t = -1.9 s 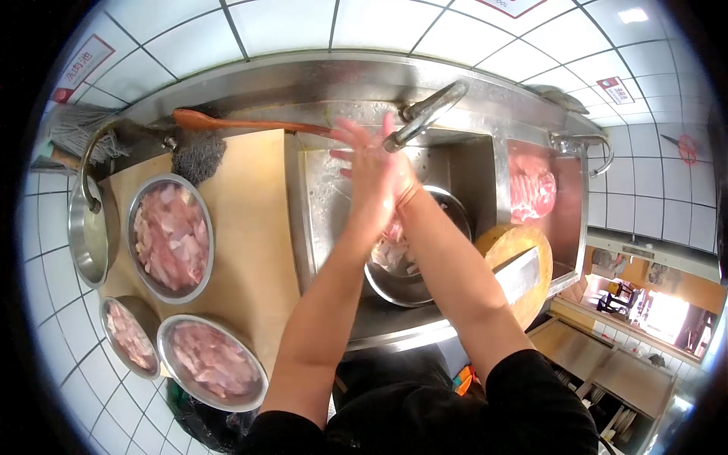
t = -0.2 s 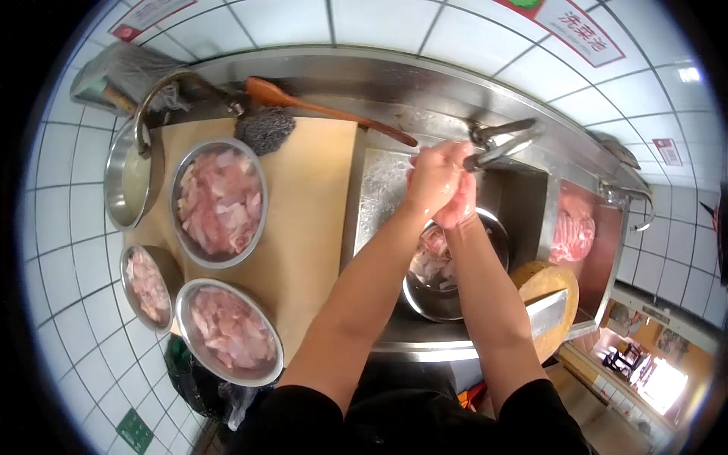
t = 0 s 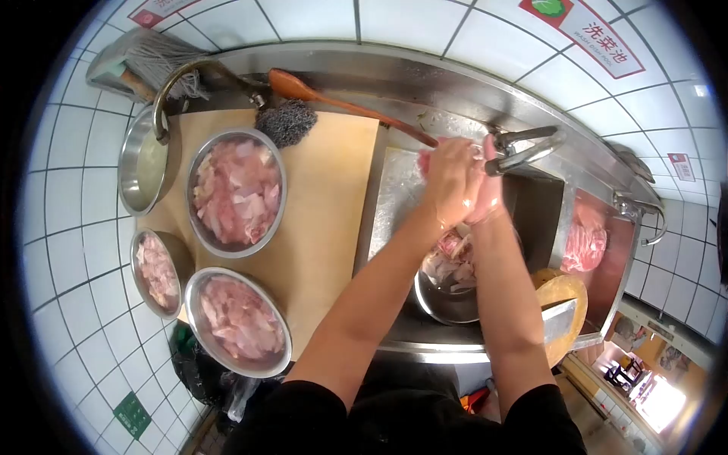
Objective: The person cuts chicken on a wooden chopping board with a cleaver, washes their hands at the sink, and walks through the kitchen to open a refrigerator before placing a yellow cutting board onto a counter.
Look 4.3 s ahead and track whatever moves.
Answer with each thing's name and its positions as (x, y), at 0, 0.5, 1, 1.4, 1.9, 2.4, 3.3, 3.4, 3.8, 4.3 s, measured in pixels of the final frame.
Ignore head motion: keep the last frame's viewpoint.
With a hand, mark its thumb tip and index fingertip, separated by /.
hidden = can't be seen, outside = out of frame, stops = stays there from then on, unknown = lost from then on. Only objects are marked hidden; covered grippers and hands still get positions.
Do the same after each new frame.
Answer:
large steel bowl of bone-in chicken pieces: (461, 271) (461, 271) (461, 271) (461, 271) (461, 271) (461, 271) (461, 271) (461, 271) (465, 265) (439, 229)
metal faucet lever: (500, 141) (500, 141) (500, 141) (500, 141) (500, 141) (500, 141) (514, 154) stops
left hand: (480, 162)/(474, 150) (489, 179)/(471, 141) (433, 148)/(459, 157) (437, 145)/(462, 151) (425, 148)/(455, 143) (483, 154)/(485, 148) (450, 176)/(443, 167) (429, 212)/(405, 186) (417, 283)/(415, 285) (401, 266)/(399, 260)
right hand: (489, 141)/(448, 138) (490, 148)/(449, 131) (461, 143)/(463, 166) (460, 152)/(445, 169) (449, 160)/(449, 144) (486, 171)/(458, 171) (512, 160)/(518, 153) (512, 165)/(519, 156) (512, 160)/(515, 163) (509, 161)/(514, 162)

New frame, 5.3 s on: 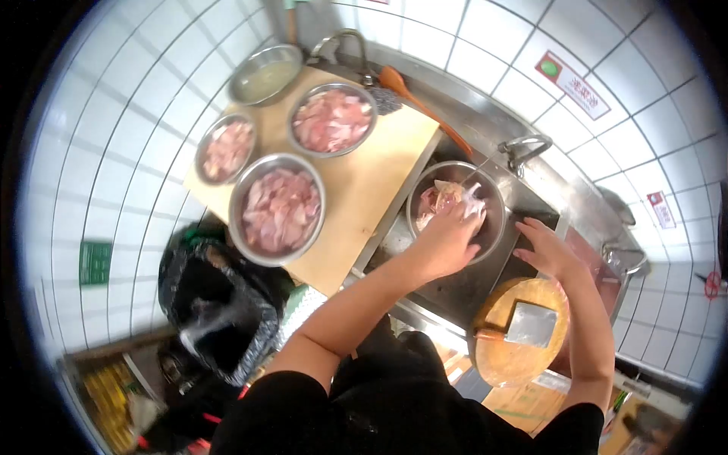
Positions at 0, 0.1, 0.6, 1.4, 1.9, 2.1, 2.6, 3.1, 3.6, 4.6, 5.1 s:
left hand: (474, 247)/(477, 216) (489, 268)/(498, 224) (358, 394)/(351, 377) outside outside outside outside outside outside unknown
right hand: (520, 256)/(520, 223) (534, 275)/(534, 235) (487, 258)/(471, 238) (345, 427)/(348, 416) (290, 431)/(294, 426) (255, 445)/(254, 439) outside outside outside unknown

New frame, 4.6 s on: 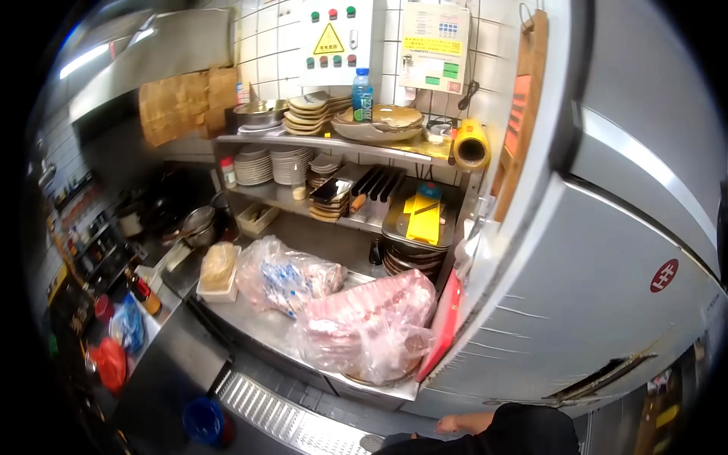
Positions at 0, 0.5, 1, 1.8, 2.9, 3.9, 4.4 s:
gray refrigerator door: (462, 406) (462, 406) (462, 406) (462, 406) (462, 406) (461, 403) (446, 427)

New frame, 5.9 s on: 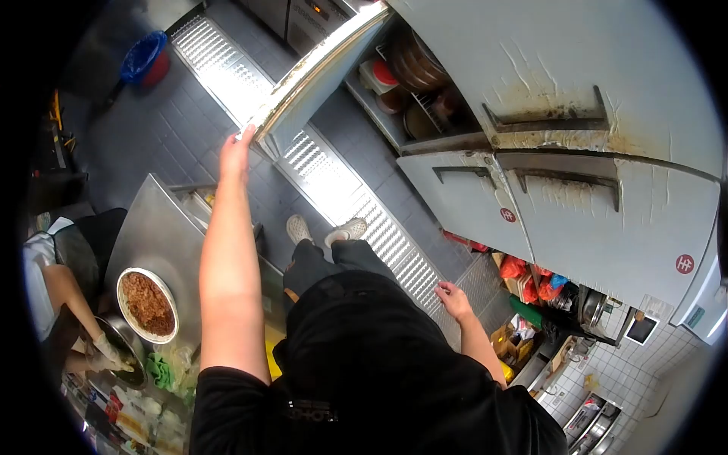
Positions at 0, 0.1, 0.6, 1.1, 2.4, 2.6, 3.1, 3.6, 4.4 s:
left hand: (253, 125)/(238, 133) (251, 125)/(236, 133) (249, 122)/(231, 134) (244, 119)/(234, 133) (243, 118)/(238, 134) (242, 118)/(237, 132) (244, 117)/(231, 130) (247, 122)/(237, 132) (266, 135)/(252, 144)
right hand: (436, 290)/(440, 284) (436, 292)/(439, 289) (423, 322)/(425, 321) (427, 320)/(430, 318) (426, 317)/(428, 315) (425, 318)/(428, 317) (425, 321)/(427, 319) (426, 322)/(429, 319) (416, 319)/(418, 316)

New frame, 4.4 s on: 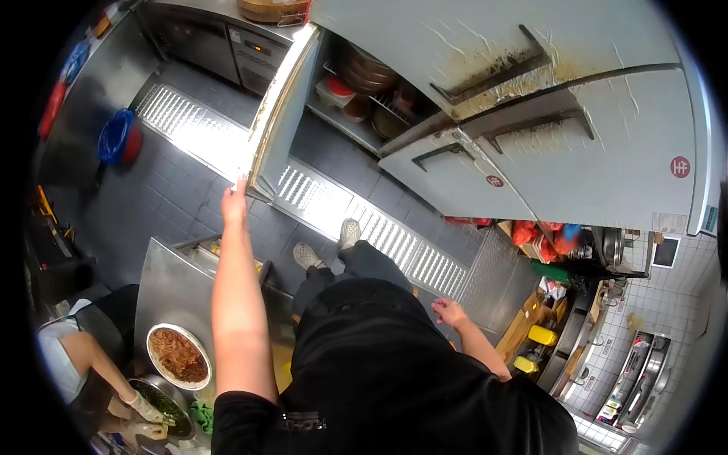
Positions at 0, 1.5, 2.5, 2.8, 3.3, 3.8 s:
gray refrigerator door: (281, 114) (277, 116) (282, 115) (282, 111) (351, 108) (351, 108)
left hand: (242, 175)/(233, 187) (238, 175)/(230, 187) (243, 176)/(233, 188) (249, 177)/(241, 190) (299, 241)/(285, 238) (183, 253)/(168, 265)
right hand: (432, 306)/(435, 303) (444, 301)/(446, 299) (443, 301)/(445, 300) (442, 303)/(442, 302) (415, 274)/(417, 272) (398, 202)/(402, 205)

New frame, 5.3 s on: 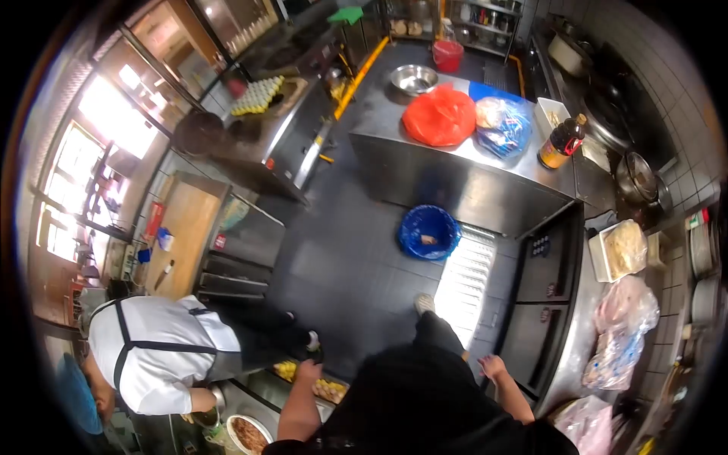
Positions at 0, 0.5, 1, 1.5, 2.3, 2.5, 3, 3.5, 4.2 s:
left hand: (322, 364)/(316, 364) (334, 343)/(329, 344) (253, 210)/(250, 211) (282, 118)/(282, 114) (329, 48)/(330, 46) (348, 31)/(351, 30) (352, 31)/(351, 33) (370, 17)/(367, 19) (377, 6)/(374, 7)
right hand: (477, 375)/(478, 360) (443, 236)/(450, 234) (328, 158)/(336, 156) (331, 107)/(336, 105) (373, 37)/(379, 35) (382, 27)/(388, 27) (410, 16)/(415, 17) (423, 3)/(428, 3) outside

